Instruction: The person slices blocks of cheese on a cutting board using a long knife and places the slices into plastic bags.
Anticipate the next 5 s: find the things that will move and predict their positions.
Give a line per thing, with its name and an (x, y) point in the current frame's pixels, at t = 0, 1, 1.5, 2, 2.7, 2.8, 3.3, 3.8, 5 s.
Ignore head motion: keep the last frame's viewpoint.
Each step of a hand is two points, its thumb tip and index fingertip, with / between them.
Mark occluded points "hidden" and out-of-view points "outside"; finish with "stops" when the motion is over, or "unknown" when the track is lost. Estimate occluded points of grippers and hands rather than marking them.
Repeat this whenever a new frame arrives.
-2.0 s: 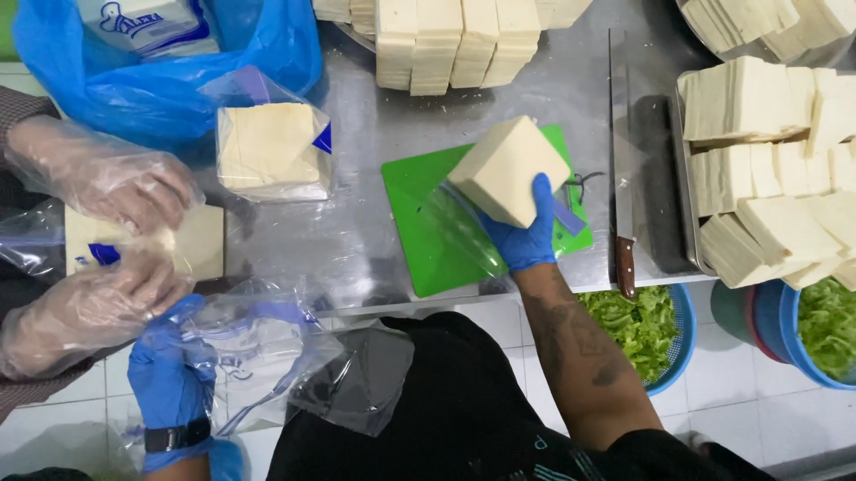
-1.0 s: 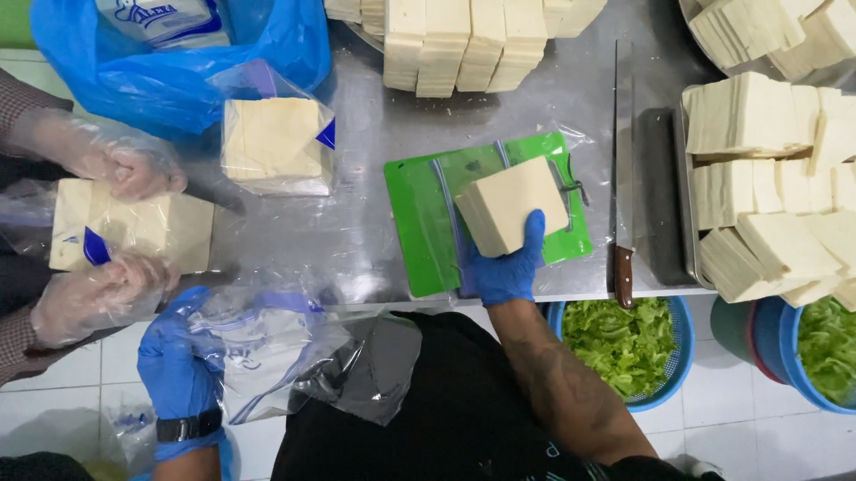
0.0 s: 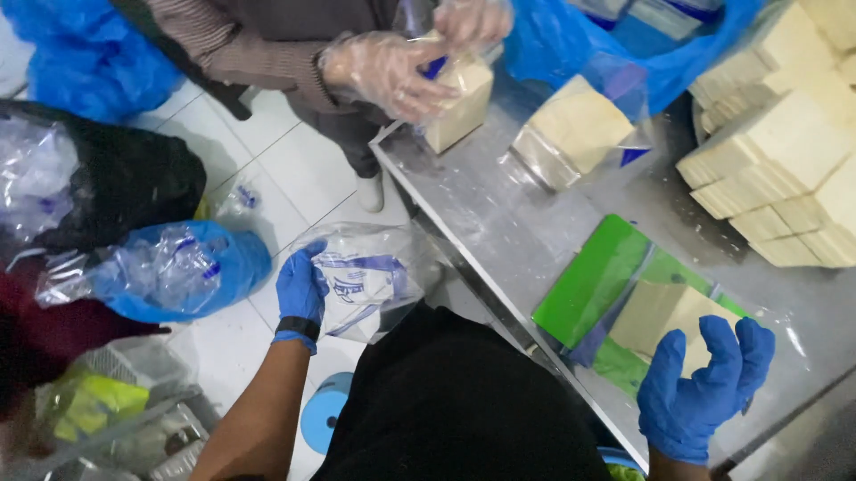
block of sliced cheese: (669, 327) (669, 327) (669, 327) (669, 327) (669, 327) (669, 327) (655, 314) (678, 323) (684, 324)
clear plastic wrapper with blue print: (368, 278) (281, 294) (122, 265) (346, 227) stops
long knife with wooden handle: (799, 425) (799, 425) (799, 425) (799, 425) (799, 425) (799, 425) (799, 425) (801, 425) (660, 415)
left hand: (310, 252)/(320, 244) (238, 315)/(238, 322) (86, 298)/(126, 309) (252, 300)/(254, 294) (512, 292)/(528, 289) (602, 298)/(620, 268) (732, 293)/(710, 302) (694, 325)/(732, 308) (610, 324)/(624, 287)
right hand: (679, 339)/(710, 324) (583, 284)/(598, 267) unknown

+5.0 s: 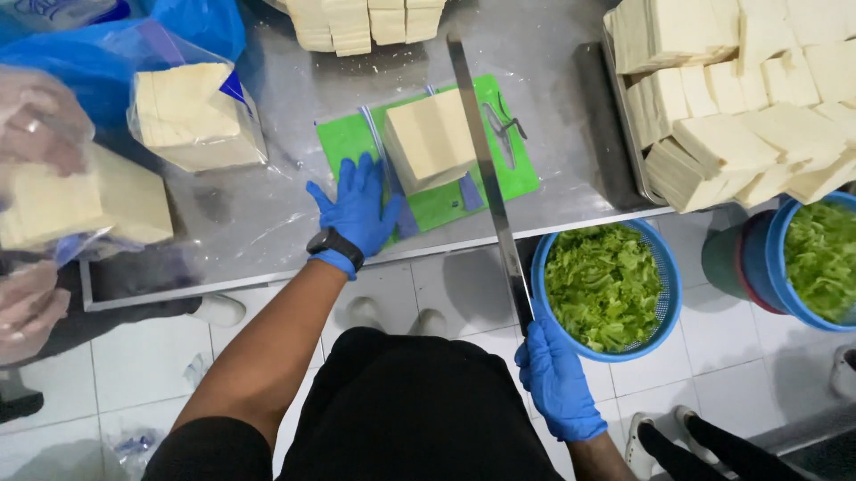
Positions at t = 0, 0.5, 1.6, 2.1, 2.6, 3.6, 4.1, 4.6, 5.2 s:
long knife with wooden handle: (495, 200) (475, 204) (468, 211) (461, 200) (459, 197) (459, 199) (459, 194) (460, 193) (456, 183)
left hand: (396, 196)/(377, 163) (433, 172)/(442, 145) (424, 139)/(402, 95) (421, 141)/(411, 97) (421, 140)/(406, 93) (402, 125)/(369, 87) (409, 133)/(397, 95) (409, 135)/(409, 101) (413, 135)/(399, 94)
right hand: (536, 328)/(528, 303) (536, 329)/(524, 296) (533, 338)/(519, 312) (522, 333)/(511, 304) (522, 333)/(511, 301) (518, 333)/(510, 302) (518, 328)/(510, 298) (517, 346)/(514, 292) (506, 317)/(502, 264)

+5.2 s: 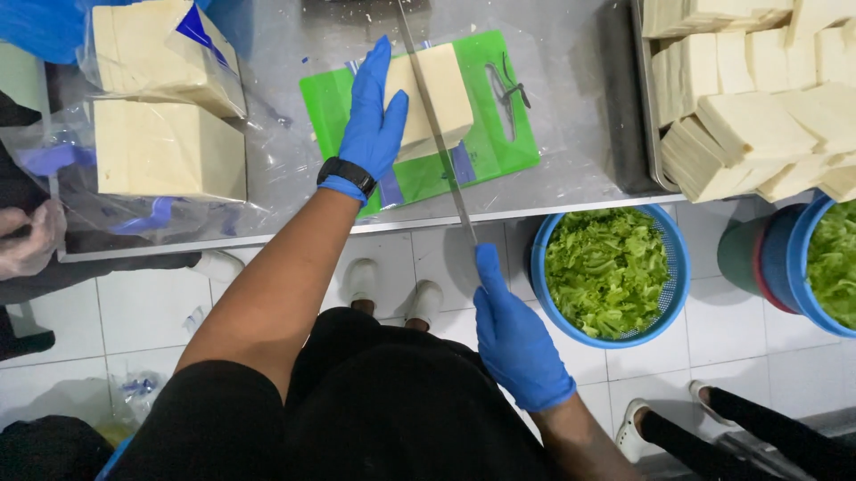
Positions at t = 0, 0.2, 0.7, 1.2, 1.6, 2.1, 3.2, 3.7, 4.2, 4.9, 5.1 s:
long knife with wooden handle: (444, 154) (447, 166) (450, 173) (451, 159) (449, 152) (456, 159) (461, 149) (456, 143) (452, 139) (463, 174) (452, 139)
left hand: (399, 96)/(384, 46) (396, 97)/(384, 45) (400, 95)/(387, 45) (371, 67)/(350, 28) (401, 85)/(397, 35) (407, 91)/(401, 37) stops
right hand: (483, 304)/(484, 247) (503, 331)/(509, 321) (492, 336)/(492, 276) (485, 308)/(488, 255) (478, 302)/(485, 248) (494, 314)/(493, 256) (468, 318)/(491, 224) (489, 283)/(486, 217) (483, 277)/(480, 213) (501, 322)/(503, 262) (484, 276)/(481, 213)

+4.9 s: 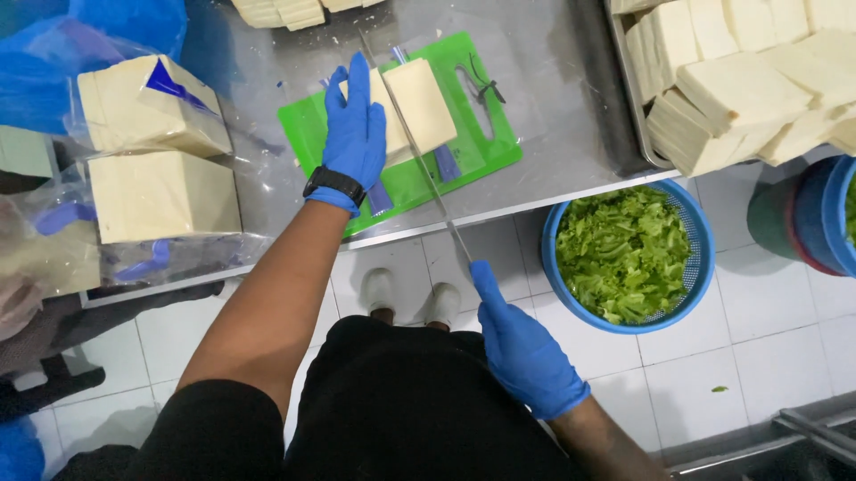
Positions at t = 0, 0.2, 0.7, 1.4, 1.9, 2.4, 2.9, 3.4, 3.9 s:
long knife with wooden handle: (429, 180) (412, 147) (414, 152) (429, 179) (420, 164) (414, 154) (417, 170) (424, 184) (423, 185)
left hand: (372, 107)/(355, 59) (369, 103)/(351, 56) (367, 102)/(350, 56) (368, 103)/(351, 56) (369, 104)/(354, 58) (366, 101)/(348, 53) (365, 101)/(346, 54) (372, 104)/(349, 55) (387, 115)/(358, 60)
right hand: (485, 323)/(481, 263) (465, 279)/(453, 217) (467, 279)/(456, 221) (493, 315)/(479, 259) (478, 287)/(467, 235) (469, 276)/(457, 223) (473, 296)/(462, 240) (479, 308)/(472, 257) (472, 298)/(466, 249)

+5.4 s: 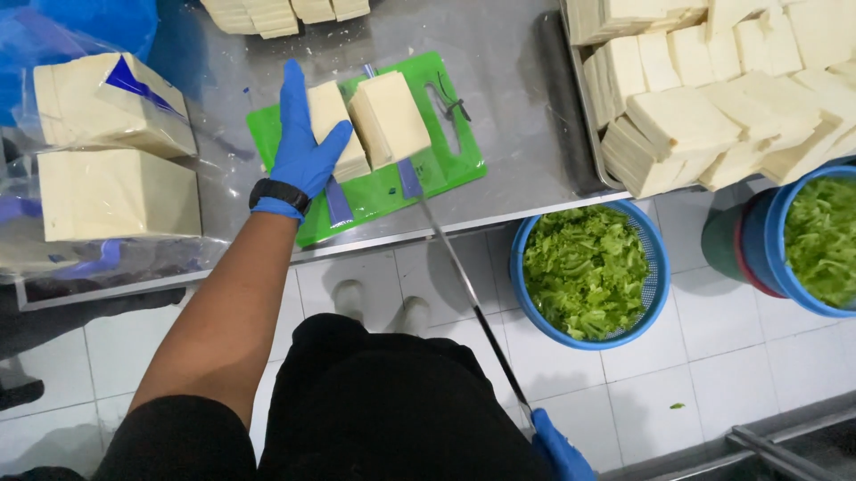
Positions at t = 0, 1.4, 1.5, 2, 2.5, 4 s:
block of sliced cheese: (362, 126) (357, 115) (353, 118) (351, 118) (352, 143) outside
long knife with wooden handle: (473, 301) (500, 97) (500, 97) (500, 97) (500, 97) hidden
left hand: (343, 123)/(292, 66) (339, 91)/(299, 91) (325, 85)/(293, 93) (313, 72)/(301, 89) (310, 94)/(301, 103) outside
right hand: (515, 448)/(537, 406) (340, 68)/(358, 80) (350, 73)/(361, 85) (349, 73)/(351, 90) (361, 96)/(366, 113) outside

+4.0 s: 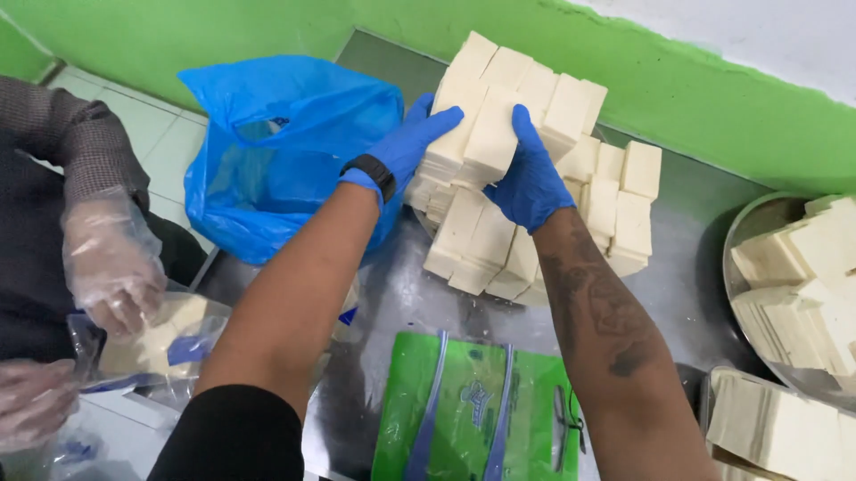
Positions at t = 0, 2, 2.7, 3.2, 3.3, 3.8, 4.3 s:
block of sliced cheese: (472, 131) (440, 150) (402, 203) stops
block of sliced cheese: (262, 375) (262, 375) (262, 375) (262, 375) (262, 375) (262, 375) (283, 391)
clear plastic wrapper with blue print: (229, 414) (229, 414) (229, 414) (207, 415) (197, 407) (230, 386) (204, 429)
left hand: (469, 112)/(433, 95) (343, 219)/(335, 166) outside/(172, 462) (220, 459)/(230, 436) (223, 463)/(224, 441) (203, 431)/(204, 420) (233, 461)/(224, 410)
right hand: (515, 101)/(474, 112) (396, 153)/(426, 96) outside/(185, 463) (257, 451)/(248, 444) (254, 466)/(242, 458) (358, 391)/(358, 392) (218, 450)/(298, 385)

